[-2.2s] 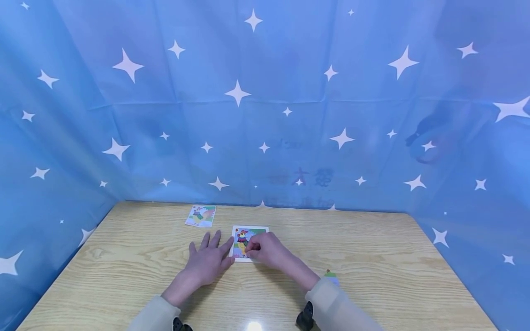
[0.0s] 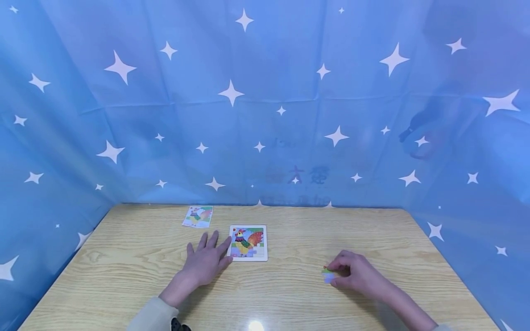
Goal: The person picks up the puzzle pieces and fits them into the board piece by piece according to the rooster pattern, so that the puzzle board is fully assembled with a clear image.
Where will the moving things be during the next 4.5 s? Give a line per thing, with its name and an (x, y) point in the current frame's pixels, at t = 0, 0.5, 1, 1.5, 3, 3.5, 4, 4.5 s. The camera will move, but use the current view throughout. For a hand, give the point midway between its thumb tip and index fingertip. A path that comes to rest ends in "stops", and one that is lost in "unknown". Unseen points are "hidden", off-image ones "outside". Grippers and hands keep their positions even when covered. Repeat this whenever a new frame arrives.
green and blue puzzle piece: (330, 275) (330, 275) (329, 275) (331, 273) (257, 246) (257, 247) (257, 247) hidden
right hand: (334, 277) (335, 277) (333, 275) (336, 274) (264, 244) stops

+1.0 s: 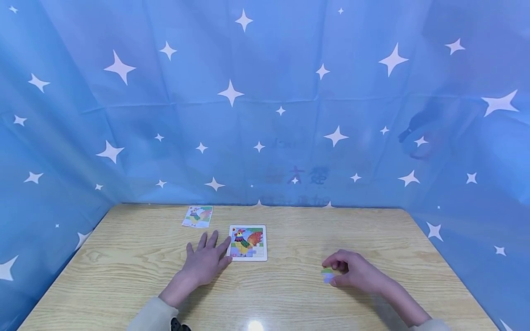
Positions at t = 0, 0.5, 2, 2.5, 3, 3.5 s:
green and blue puzzle piece: (329, 275) (331, 273) (257, 246) (256, 247) (256, 247) hidden
right hand: (332, 275) (336, 274) (263, 244) stops

